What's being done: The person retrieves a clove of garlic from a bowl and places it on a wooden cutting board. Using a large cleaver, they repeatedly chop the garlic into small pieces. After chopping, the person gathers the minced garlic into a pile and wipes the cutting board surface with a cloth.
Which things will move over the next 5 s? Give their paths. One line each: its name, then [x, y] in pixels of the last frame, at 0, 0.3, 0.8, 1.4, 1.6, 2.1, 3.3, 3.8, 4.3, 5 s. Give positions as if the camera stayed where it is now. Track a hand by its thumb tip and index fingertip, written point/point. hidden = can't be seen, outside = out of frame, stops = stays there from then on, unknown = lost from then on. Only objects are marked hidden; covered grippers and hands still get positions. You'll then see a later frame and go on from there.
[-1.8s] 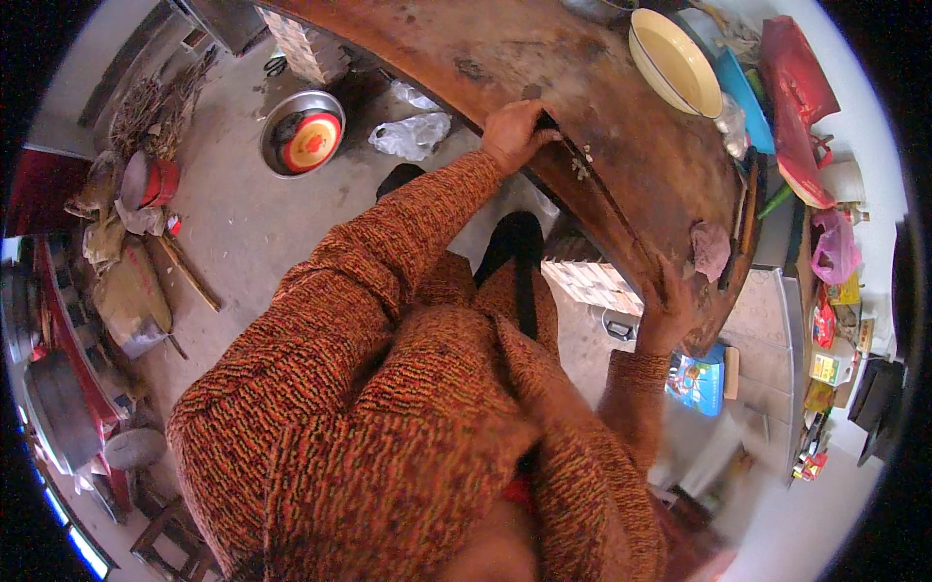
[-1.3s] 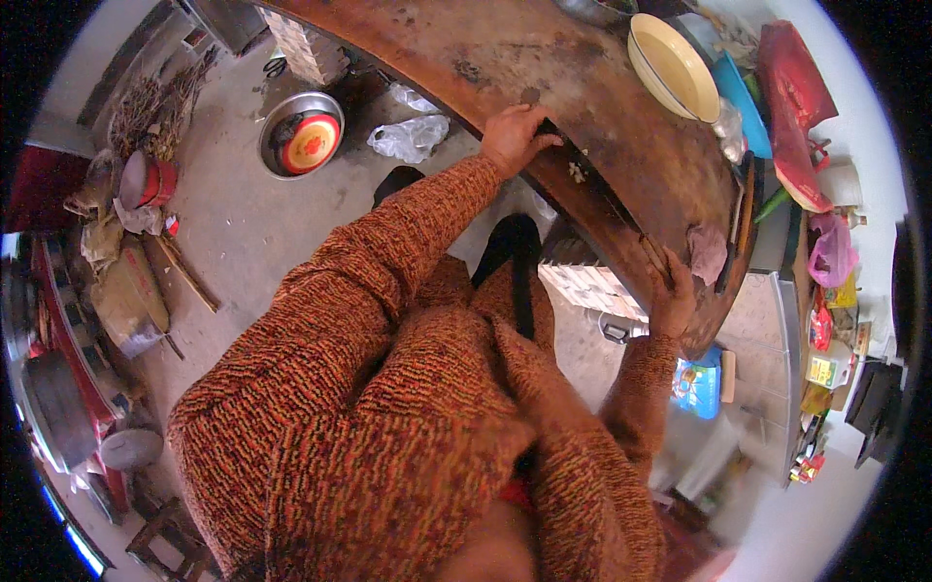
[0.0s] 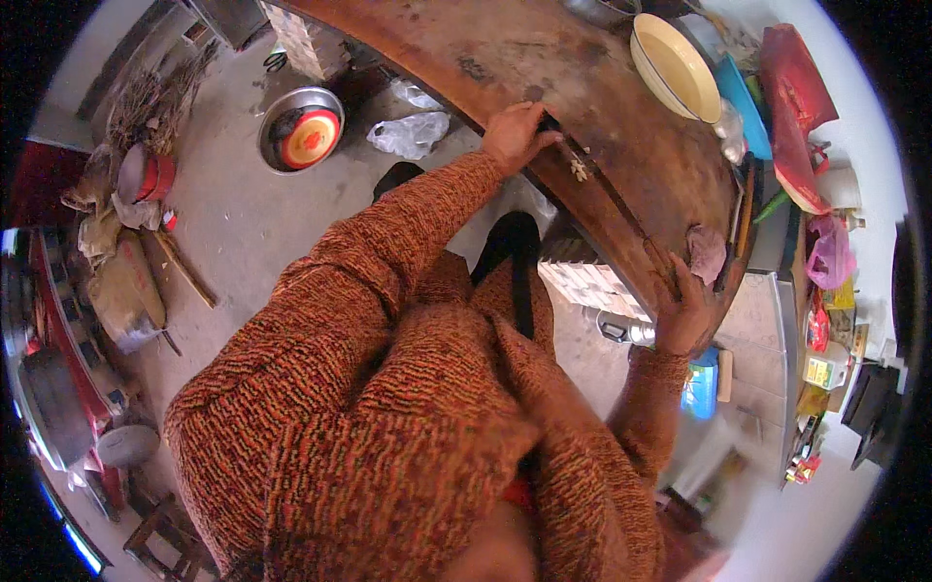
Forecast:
large cleaver with wooden handle: [612, 194] [605, 195] [618, 182] [619, 178] [617, 178] [606, 190] [620, 181] [614, 176] [607, 177] [622, 177]
right hand: [658, 279]/[674, 256] [646, 279]/[662, 259] [672, 257]/[683, 235] [673, 235]/[686, 215] [669, 250]/[682, 230] [654, 276]/[668, 256] [677, 238]/[688, 217] [671, 254]/[684, 233] [652, 259]/[661, 241] [669, 235]/[686, 218]

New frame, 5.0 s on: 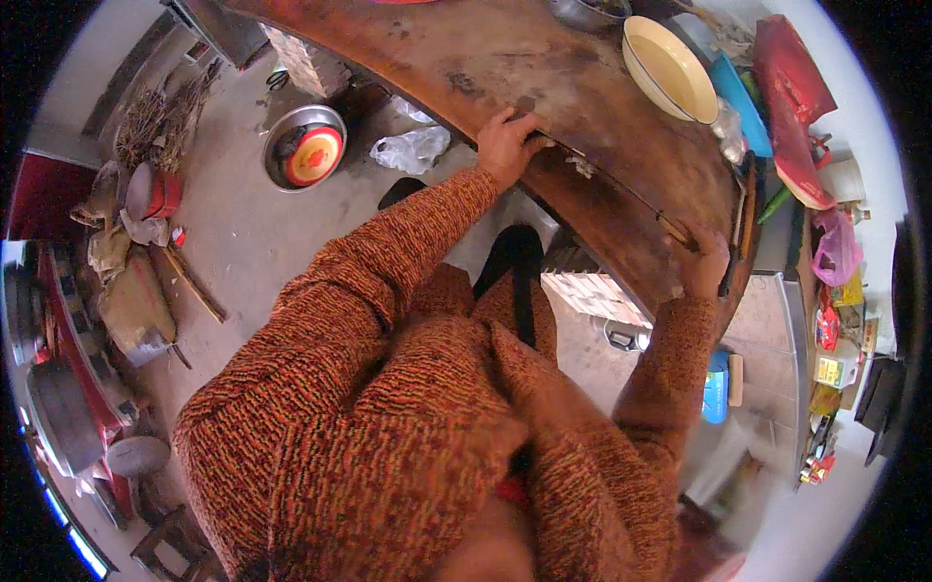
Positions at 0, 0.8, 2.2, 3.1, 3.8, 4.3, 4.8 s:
large cleaver with wooden handle: [617, 183] [599, 200] [610, 179] [614, 179] [611, 170] [605, 188] [603, 187]
left hand: [542, 143]/[541, 127] [539, 146]/[539, 133] [553, 137]/[535, 110] stops
right hand: [668, 240]/[685, 221] [656, 258]/[664, 236] [667, 235]/[682, 232] [672, 229]/[691, 220] [675, 222]/[689, 215] [658, 248]/[670, 244] [658, 249]/[673, 242]

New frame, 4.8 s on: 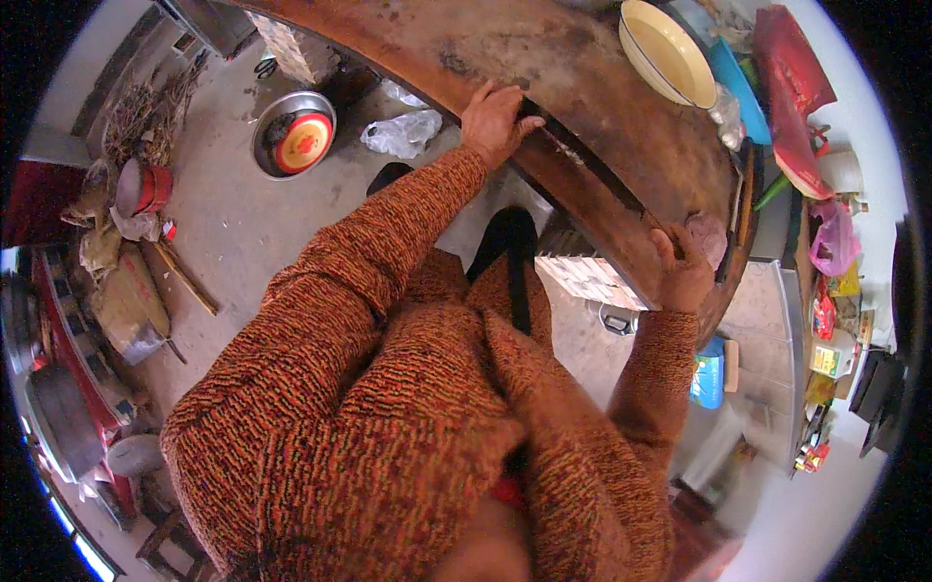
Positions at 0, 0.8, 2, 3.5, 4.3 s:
large cleaver with wooden handle: [600, 172] [611, 149] [600, 163] [606, 165] [579, 181]
right hand: [656, 236]/[671, 228] [676, 193]/[687, 178] [662, 227]/[674, 227] [663, 221]/[678, 219] [631, 248]/[645, 238]

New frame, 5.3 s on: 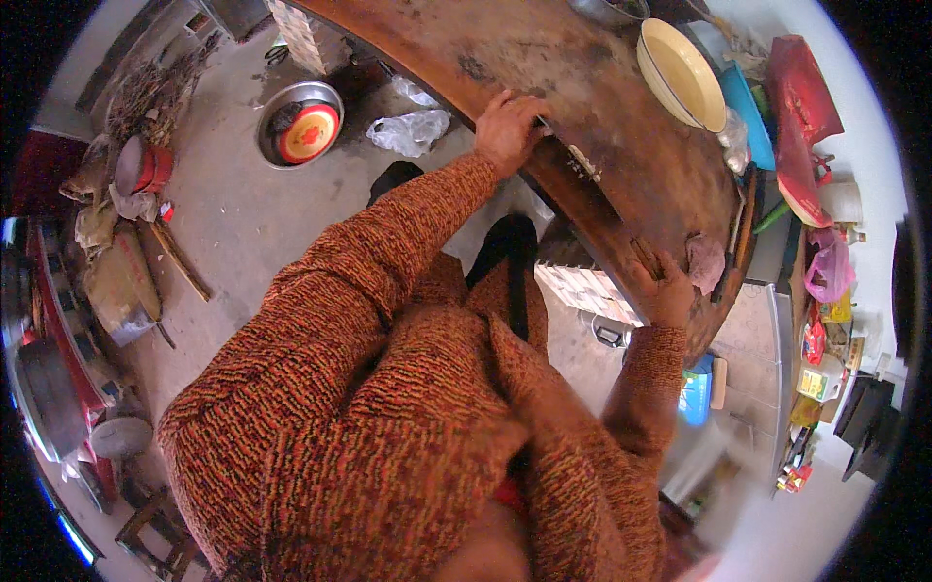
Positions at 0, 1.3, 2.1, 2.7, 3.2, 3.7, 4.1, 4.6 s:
large cleaver with wooden handle: [591, 192] [620, 211] [667, 179] [632, 175] [611, 213] [630, 214] [632, 218] [635, 204]
left hand: [541, 130]/[547, 110] [590, 178]/[602, 156] [589, 162]/[603, 137] [593, 203]/[615, 175] [584, 177]/[601, 152] [563, 146]/[573, 136] [566, 145]/[579, 117] [556, 143]/[579, 117]
right hand: [637, 260]/[654, 254] [670, 281]/[676, 271] [662, 289]/[671, 283] [620, 261]/[610, 264] [604, 301]/[596, 302] [612, 310]/[607, 307] [615, 311]/[612, 309] [622, 304]/[621, 305]

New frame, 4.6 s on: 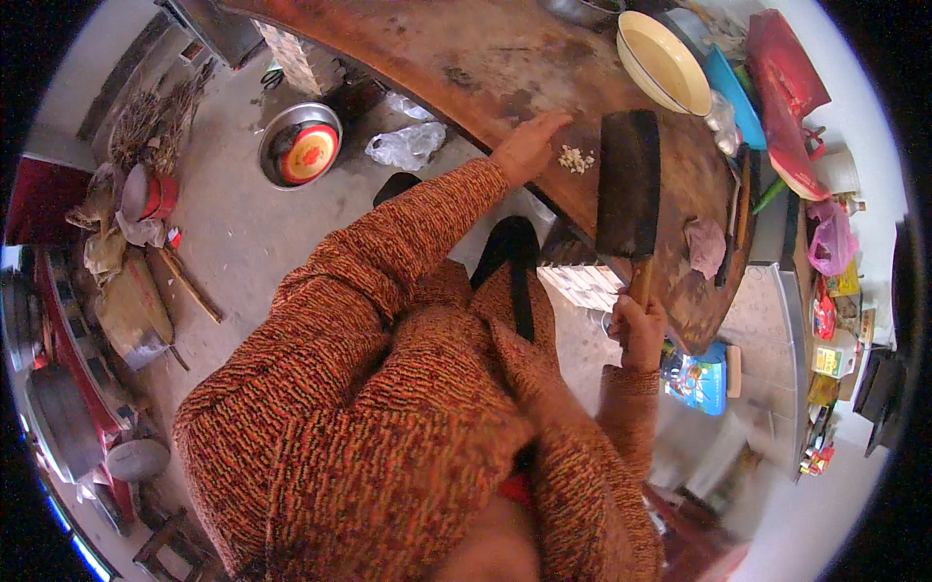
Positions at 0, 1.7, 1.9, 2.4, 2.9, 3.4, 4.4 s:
large cleaver with wooden handle: [629, 196] [629, 161] [625, 160] [619, 163] [616, 171] [610, 167] [622, 161]
left hand: [548, 145]/[569, 117] [562, 132]/[549, 124] [560, 133]/[547, 122] stops
right hand: [624, 295]/[624, 296] [693, 204]/[714, 193] [704, 199]/[713, 194] [715, 217]/[707, 213] [704, 229]/[701, 227] [703, 232]/[705, 225] [709, 210]/[712, 208]

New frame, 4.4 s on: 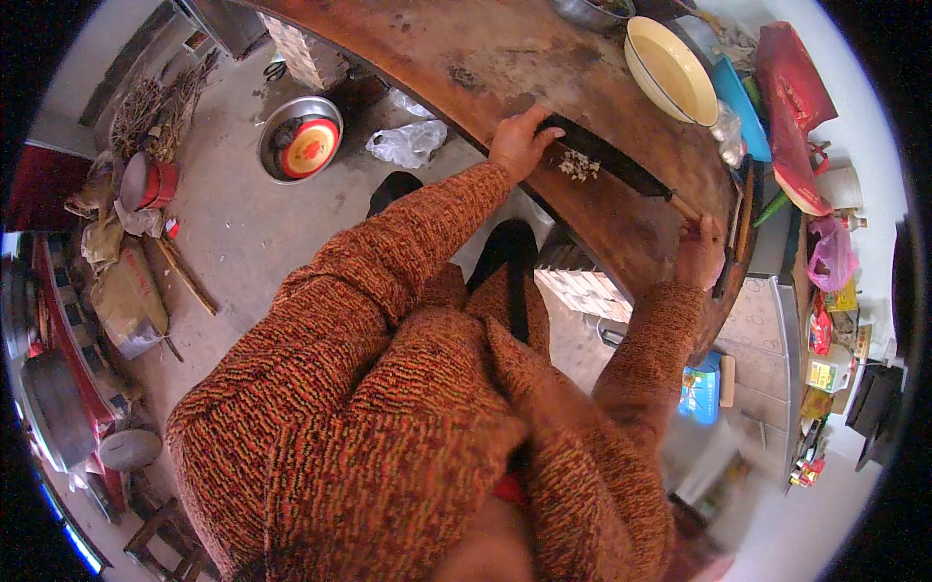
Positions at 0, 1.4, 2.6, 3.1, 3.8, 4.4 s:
large cleaver with wooden handle: [622, 166] [609, 182] [620, 170] [614, 181] [602, 190] [602, 191]
right hand: [708, 218]/[711, 216] [685, 267]/[691, 267] [704, 224]/[706, 221] [692, 249]/[693, 245] [665, 281]/[677, 279] [669, 280]/[673, 279]

